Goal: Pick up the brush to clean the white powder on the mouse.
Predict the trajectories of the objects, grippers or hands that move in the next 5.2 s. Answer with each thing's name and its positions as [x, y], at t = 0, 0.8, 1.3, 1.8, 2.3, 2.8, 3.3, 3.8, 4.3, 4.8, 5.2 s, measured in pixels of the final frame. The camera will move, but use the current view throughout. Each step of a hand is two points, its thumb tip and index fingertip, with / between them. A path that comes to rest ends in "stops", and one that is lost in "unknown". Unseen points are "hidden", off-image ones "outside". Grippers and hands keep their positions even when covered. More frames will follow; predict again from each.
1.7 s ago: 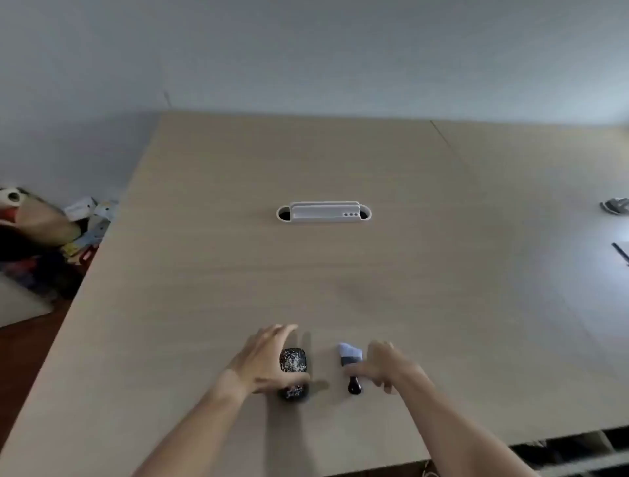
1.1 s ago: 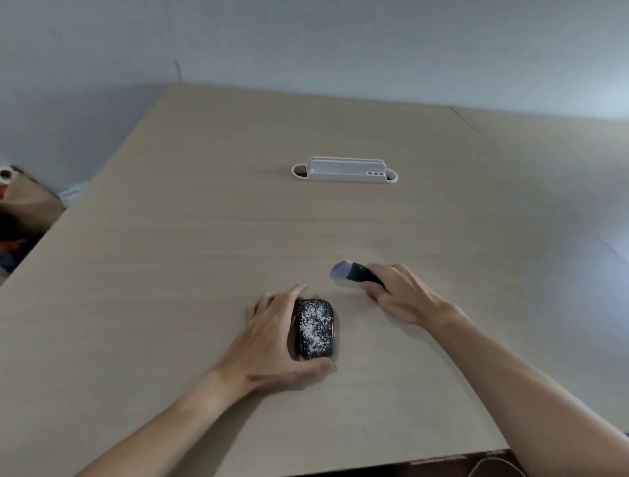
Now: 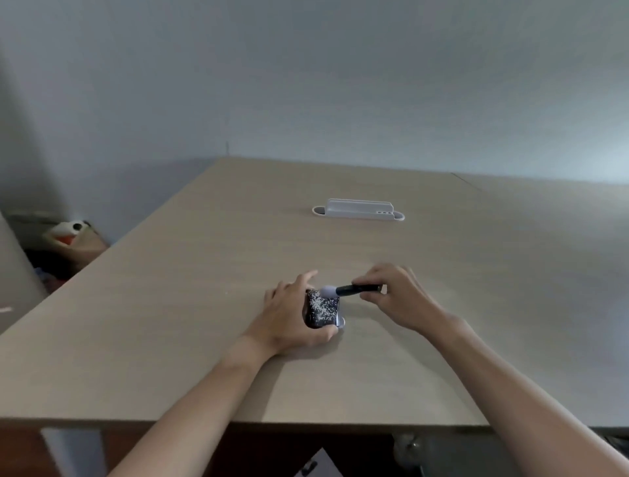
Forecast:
left hand: [336, 327]/[318, 269] [340, 329]/[319, 269] [341, 329]/[319, 270] [342, 328]/[317, 269] [342, 327]/[315, 267] [335, 327]/[316, 268] [343, 325]/[316, 267] [326, 319]/[316, 269] [330, 317]/[316, 269] stops
right hand: [363, 295]/[352, 282] [367, 286]/[356, 273] [367, 291]/[354, 281] [370, 293]/[352, 286] [375, 299]/[358, 290] [375, 296]/[360, 287] [370, 284]/[359, 275] [371, 283]/[361, 273] [366, 283]/[356, 273] stops

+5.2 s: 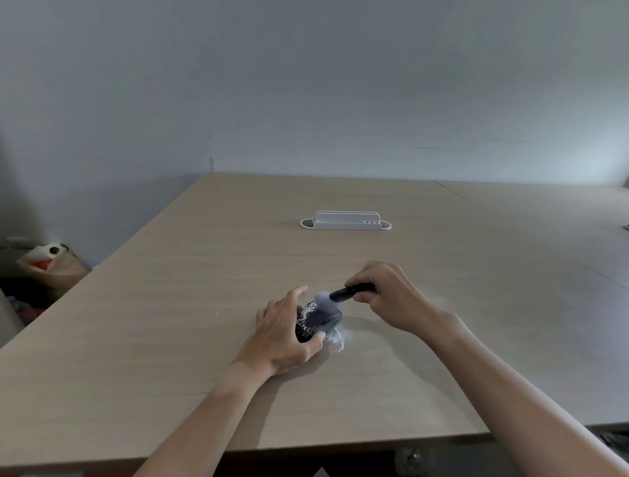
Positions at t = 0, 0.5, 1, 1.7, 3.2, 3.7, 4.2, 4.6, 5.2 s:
black-handled brush with pale bristles: [344, 293] [337, 293] [338, 296] [346, 286] [353, 307] [354, 306] [356, 293] [353, 303] [358, 297]
left hand: [323, 330]/[307, 283] [320, 331]/[308, 288] [315, 330]/[305, 306] [304, 327]/[309, 305] [298, 326]/[311, 298] stops
right hand: [359, 296]/[346, 290] [353, 293]/[341, 288] [355, 301]/[342, 293] [361, 288]/[350, 280] [379, 300]/[353, 298] [379, 303]/[359, 300] [374, 293]/[359, 286] [374, 298]/[354, 294] [374, 295]/[360, 288]

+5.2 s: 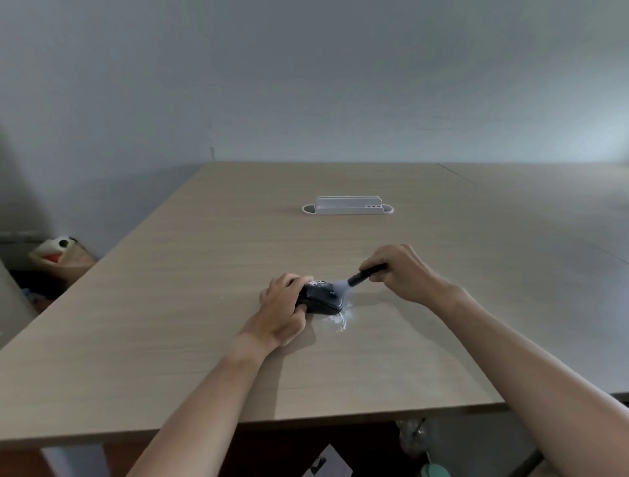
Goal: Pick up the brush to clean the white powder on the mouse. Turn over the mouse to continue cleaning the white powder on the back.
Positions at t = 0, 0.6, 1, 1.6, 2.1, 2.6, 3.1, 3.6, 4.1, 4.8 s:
black-handled brush with pale bristles: [359, 278] [344, 261] [344, 274] [350, 274] [347, 281] [314, 270] [336, 263] [362, 279] [354, 283] [325, 274]
left hand: [300, 307]/[313, 278] [300, 308]/[304, 265] [302, 308]/[303, 265] [302, 309]/[301, 263] [305, 307]/[296, 258] [307, 305]/[292, 255] [306, 306]/[296, 258] [307, 305]/[299, 260] [308, 304]/[300, 261] [325, 304]/[294, 258]
right hand: [375, 276]/[361, 270] [362, 260]/[345, 256] [362, 268]/[344, 264] [372, 264]/[350, 263] [372, 273]/[345, 275] [334, 267]/[319, 266] [354, 265]/[339, 262] [385, 275]/[362, 273] [374, 283]/[366, 288] [340, 278]/[346, 284]

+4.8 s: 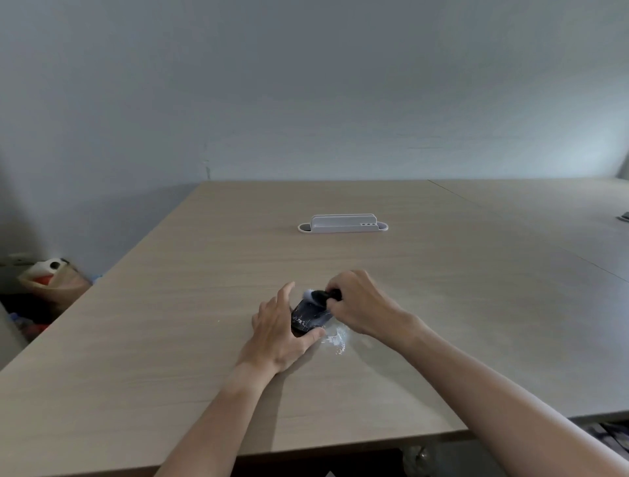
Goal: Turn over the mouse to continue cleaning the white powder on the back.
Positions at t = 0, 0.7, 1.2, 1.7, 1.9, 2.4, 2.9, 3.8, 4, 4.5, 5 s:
black-handled brush with pale bristles: [322, 296] [323, 295] [319, 304] [324, 314] [328, 301] [323, 309] [339, 310] [305, 300] [329, 300] [332, 308] [356, 306]
left hand: [324, 326]/[291, 279] [327, 333]/[305, 297] [324, 337]/[314, 299] [305, 339]/[313, 295] [313, 344]/[316, 297] [297, 329]/[313, 310] [295, 329]/[307, 307] [304, 334]/[294, 317] [307, 337]/[299, 307] [309, 337]/[298, 309] [316, 340]/[285, 319]
right hand: [337, 299]/[344, 305] [333, 296]/[348, 303] [334, 306]/[337, 313] [340, 316]/[331, 322] [343, 299]/[327, 299] [338, 307]/[313, 309] [360, 300]/[329, 304] [320, 294]/[302, 295] [345, 290]/[324, 290] [354, 291]/[327, 298] [379, 289]/[347, 300]

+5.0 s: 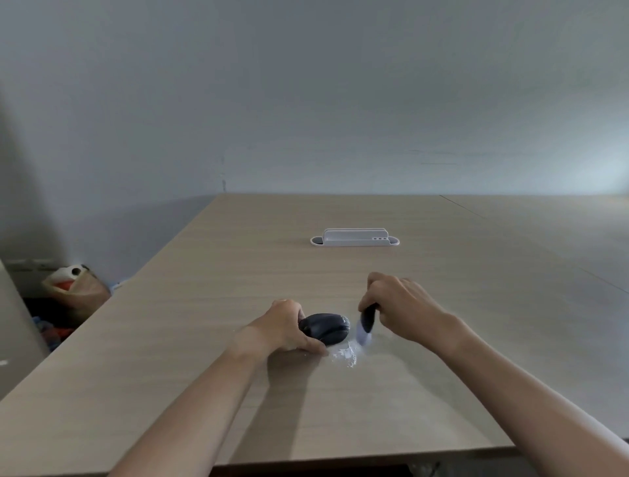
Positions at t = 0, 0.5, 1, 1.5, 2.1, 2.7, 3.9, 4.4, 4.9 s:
black-handled brush with pale bristles: [368, 320] [353, 310] [347, 311] [349, 305] [341, 321] [353, 306] [343, 320] [337, 306] [331, 306]
left hand: [328, 352]/[298, 330] [333, 352]/[320, 317] [321, 358]/[319, 319] [334, 354]/[318, 304] [334, 351]/[310, 319] [328, 354]/[318, 320] [339, 342]/[311, 297] [326, 351]/[322, 310] [333, 357]/[311, 283]
right hand: [390, 304]/[359, 313] [367, 309]/[349, 308] [359, 310]/[342, 309] [363, 306]/[353, 310] [357, 319]/[371, 329] [367, 299]/[362, 306] [359, 318]/[370, 329] [349, 306]/[363, 316] [342, 304]/[346, 314]

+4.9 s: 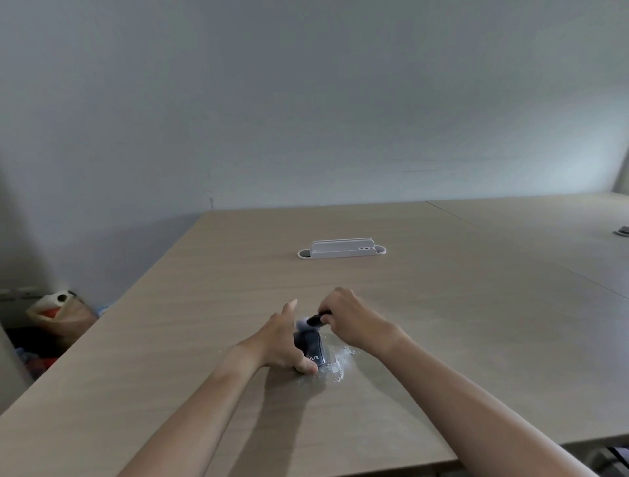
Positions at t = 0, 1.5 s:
black-handled brush with pale bristles: [316, 321] [333, 354]
right hand: [327, 317]/[331, 327] [348, 345]/[367, 348]

